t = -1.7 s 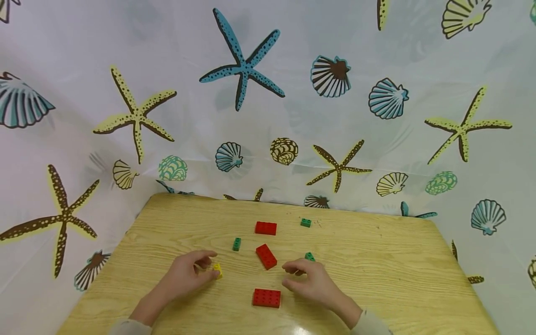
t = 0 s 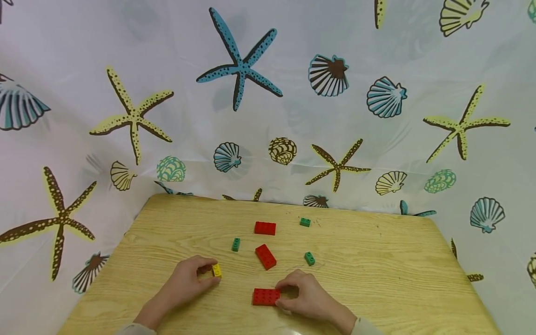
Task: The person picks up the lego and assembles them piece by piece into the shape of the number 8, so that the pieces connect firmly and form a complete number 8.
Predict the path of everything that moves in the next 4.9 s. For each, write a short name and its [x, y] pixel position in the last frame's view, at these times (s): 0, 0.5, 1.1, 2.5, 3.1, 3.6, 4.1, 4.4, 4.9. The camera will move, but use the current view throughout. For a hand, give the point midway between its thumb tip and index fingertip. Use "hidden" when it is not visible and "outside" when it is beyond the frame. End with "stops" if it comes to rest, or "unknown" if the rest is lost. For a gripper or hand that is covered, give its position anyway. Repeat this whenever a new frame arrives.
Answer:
small yellow lego brick: [217, 270] [216, 270] [218, 270] [240, 285] [247, 286] [252, 289] stops
left hand: [211, 260] [211, 260] [212, 260] [233, 274] [239, 274] [244, 277] stops

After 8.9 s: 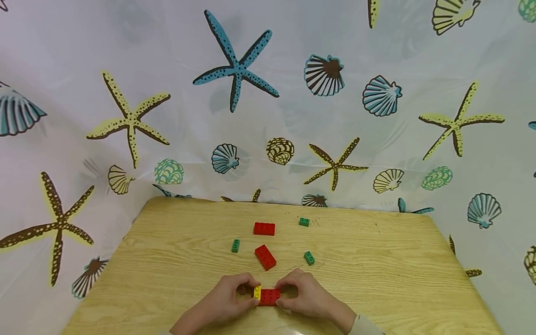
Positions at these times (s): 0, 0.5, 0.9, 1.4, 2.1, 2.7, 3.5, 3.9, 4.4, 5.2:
small green lego brick: [309, 258] [309, 258] [309, 258] [309, 258] [309, 258] [309, 257] [308, 258] [308, 258] [306, 260] [299, 267]
right hand: [260, 282] [262, 280] [272, 261] [284, 245] [289, 244] [291, 246] [290, 248] [289, 249] [287, 250] [281, 257]

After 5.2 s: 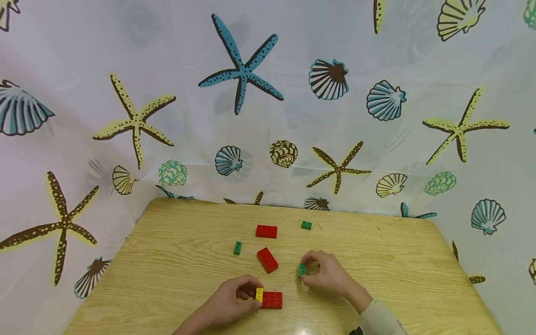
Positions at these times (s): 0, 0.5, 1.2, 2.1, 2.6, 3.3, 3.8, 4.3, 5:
small green lego brick: [301, 270] [297, 276] [289, 284] [283, 289] [282, 293] stops
right hand: [283, 260] [278, 265] [272, 273] [266, 279] [264, 282] stops

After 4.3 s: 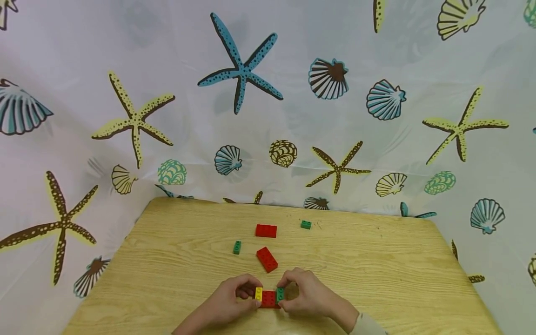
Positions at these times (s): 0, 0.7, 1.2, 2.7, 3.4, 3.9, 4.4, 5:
right hand: [263, 284] [262, 283] [262, 284] [264, 260] [258, 255] stops

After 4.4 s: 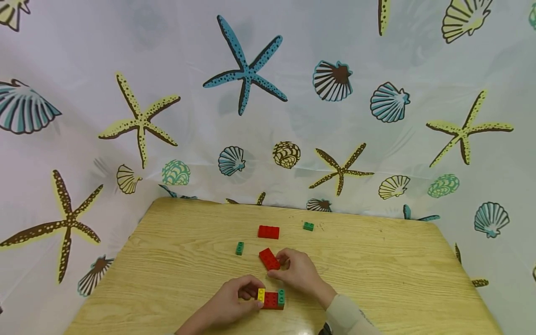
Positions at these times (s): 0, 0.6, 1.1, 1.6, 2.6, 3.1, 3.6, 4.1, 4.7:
large red lego brick: [270, 260] [268, 259] [269, 261] [272, 263] [275, 271] [274, 279] [273, 285] [271, 290] [272, 292]
right hand: [257, 255] [258, 254] [260, 255] [263, 256] [266, 262] [266, 270] [265, 275] [264, 279] [265, 281]

